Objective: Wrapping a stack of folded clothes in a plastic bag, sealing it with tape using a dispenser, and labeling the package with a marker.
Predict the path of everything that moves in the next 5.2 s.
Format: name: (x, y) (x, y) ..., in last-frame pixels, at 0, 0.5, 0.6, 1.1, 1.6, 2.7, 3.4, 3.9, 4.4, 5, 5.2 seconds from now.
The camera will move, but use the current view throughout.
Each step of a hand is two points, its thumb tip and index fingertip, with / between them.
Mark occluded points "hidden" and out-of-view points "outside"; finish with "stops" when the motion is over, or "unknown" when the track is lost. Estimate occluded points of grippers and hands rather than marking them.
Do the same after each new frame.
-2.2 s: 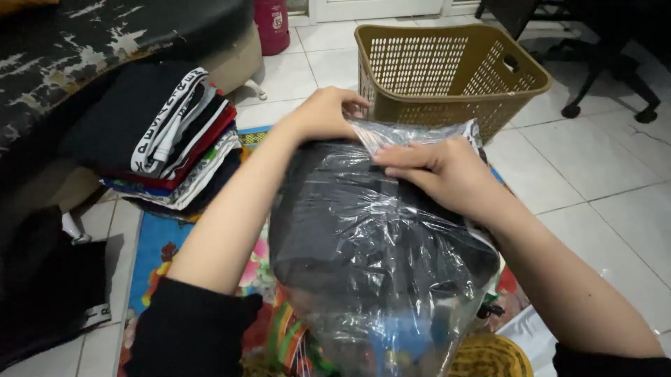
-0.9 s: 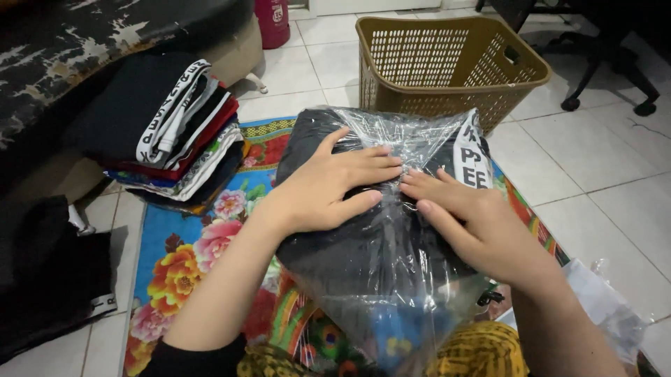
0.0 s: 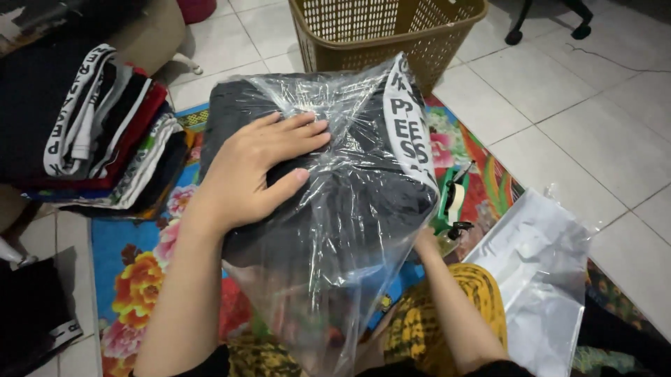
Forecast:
left hand: (302, 178)/(325, 137) (303, 177)/(324, 138) (302, 176)/(321, 137) (299, 180)/(318, 141) (300, 175)/(316, 138) (309, 167)/(326, 133) (261, 129)/(296, 92) (267, 126)/(296, 96) (265, 126)/(295, 95) (289, 137)/(297, 102) (299, 133)/(308, 114)
right hand: (452, 224)/(449, 220) (427, 241)/(420, 238) (424, 245)/(416, 243) (417, 255)/(412, 259) (416, 105)/(415, 55) (382, 144)/(399, 125) (428, 226)/(433, 229) (428, 224)/(419, 235) (416, 253)/(417, 258) (512, 177)/(559, 133) (385, 79)/(381, 54)

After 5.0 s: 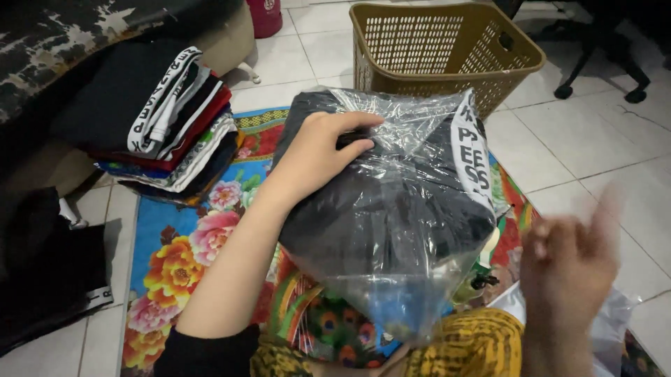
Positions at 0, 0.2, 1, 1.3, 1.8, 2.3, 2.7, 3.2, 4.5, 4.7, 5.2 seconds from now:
stack of folded clothes in a clear plastic bag: (386, 191) (387, 192) (383, 186) (380, 188) (374, 188) (373, 182) (368, 176) (357, 174) (381, 186) (386, 176) (390, 166)
left hand: (365, 147)/(378, 118) (373, 145)/(384, 130) (367, 140)/(377, 138) (365, 139)/(377, 136) (331, 137)/(359, 123) (242, 177)/(262, 154) (281, 172)/(262, 152) (261, 182)/(254, 173) (261, 101)/(292, 87) (286, 110)/(304, 115) (351, 62)/(335, 66)
right hand: (562, 216)/(612, 184) (463, 110)/(458, 89) (392, 131)/(405, 123) (388, 168)/(395, 115) (387, 173)/(370, 163) (496, 86)/(469, 82) (486, 108)/(457, 105) (494, 221)/(455, 201) (530, 199)/(502, 191) (496, 146)/(476, 136) (383, 64)/(384, 47)

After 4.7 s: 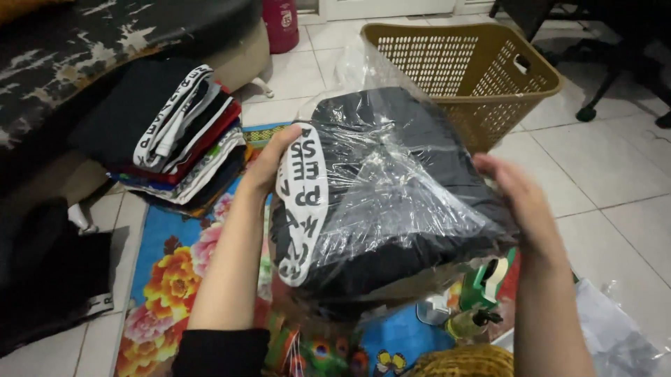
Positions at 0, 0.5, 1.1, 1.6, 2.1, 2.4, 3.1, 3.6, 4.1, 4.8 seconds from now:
stack of folded clothes in a clear plastic bag: (388, 199) (393, 189) (403, 184) (393, 206) (383, 226) (380, 229) (381, 239) (388, 230) (395, 226) (394, 230)
left hand: (291, 132)/(309, 136) (355, 87)/(340, 90) (399, 36)/(381, 32) (382, 138)/(391, 106) (380, 204)/(386, 162) (389, 208)/(393, 165) (389, 218)/(393, 191) (372, 222)/(397, 193) stops
right hand: (501, 173)/(482, 162) (387, 89)/(390, 71) (386, 46)/(379, 27) (409, 134)/(389, 122) (400, 239)/(382, 184) (393, 231)/(384, 185) (404, 221)/(392, 210) (461, 289)/(462, 281) (445, 290)/(441, 297) (442, 315)/(443, 332)

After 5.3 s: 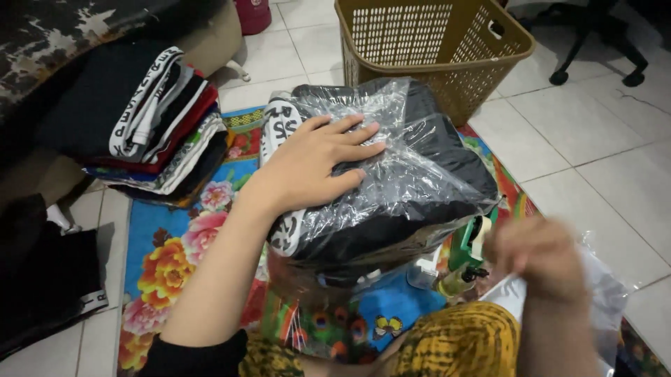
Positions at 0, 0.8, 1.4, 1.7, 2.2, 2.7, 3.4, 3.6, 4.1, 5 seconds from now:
stack of folded clothes in a clear plastic bag: (375, 183) (373, 186) (372, 182) (374, 176) (374, 179) (375, 179) (365, 185) (364, 184) (372, 185) (366, 173)
left hand: (356, 177)/(380, 148) (354, 178)/(378, 148) (328, 133)/(355, 116) (327, 137)/(355, 127) (331, 135)/(354, 125) (338, 134)/(353, 121) (341, 131)/(353, 104) (340, 134)/(356, 97) (336, 133)/(361, 125) (249, 237)/(250, 176)
right hand: (519, 266)/(514, 273) (399, 141)/(425, 112) (503, 201)/(499, 202) (421, 261)/(440, 260) (438, 264)/(432, 267) (420, 287)/(420, 298) (393, 107)/(399, 93) (376, 115)/(392, 104) (379, 139)/(389, 121) (462, 216)/(464, 213)

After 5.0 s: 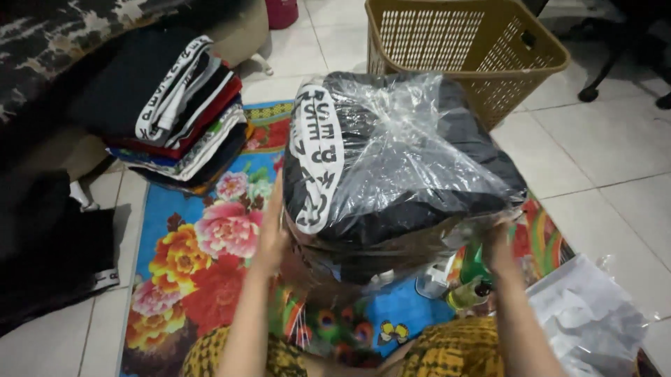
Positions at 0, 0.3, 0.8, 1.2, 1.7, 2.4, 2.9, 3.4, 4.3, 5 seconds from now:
stack of folded clothes in a clear plastic bag: (396, 180) (392, 177) (367, 173) (354, 196) (343, 216) (372, 215) (380, 165) (401, 203) (388, 227) (406, 228)
left hand: (286, 234)/(289, 174) (304, 249)/(293, 204) (304, 189)/(290, 166) (299, 193)/(286, 185) (267, 242)/(272, 249) (273, 241)/(261, 215) (265, 133)/(285, 113) (266, 158)/(300, 171) (397, 162)/(390, 139) (246, 137)/(238, 83)
right hand: (487, 231)/(489, 228) (461, 217)/(452, 210) (443, 182)/(435, 179) (415, 198)/(417, 197) (425, 248)/(421, 249) (491, 247)/(512, 209) (448, 172)/(471, 131) (592, 175)/(537, 181) (409, 161)/(400, 153) (542, 139)/(517, 120)

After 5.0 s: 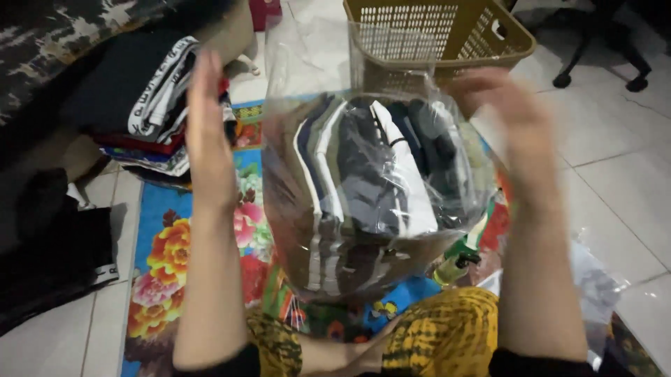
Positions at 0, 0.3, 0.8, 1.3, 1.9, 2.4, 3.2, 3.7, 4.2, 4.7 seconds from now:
stack of folded clothes in a clear plastic bag: (375, 188) (375, 188) (369, 194) (374, 172) (378, 191) (371, 186) (366, 175) (366, 175) (362, 178) (364, 184)
left hand: (217, 106)/(207, 57) (332, 162)/(322, 125) (339, 189)/(345, 159) (353, 190)/(300, 148) (351, 194)/(278, 113) (224, 88)/(249, 91) (407, 236)/(405, 183) (407, 191)/(394, 149) (384, 153)/(387, 133) (385, 127)/(384, 127)
right hand: (486, 95)/(466, 80) (432, 144)/(424, 144) (404, 176)/(390, 156) (436, 127)/(442, 107) (438, 164)/(432, 125) (499, 135)/(485, 132) (408, 187)/(377, 157) (412, 51)/(406, 40) (394, 130)/(378, 131) (394, 146)/(384, 133)

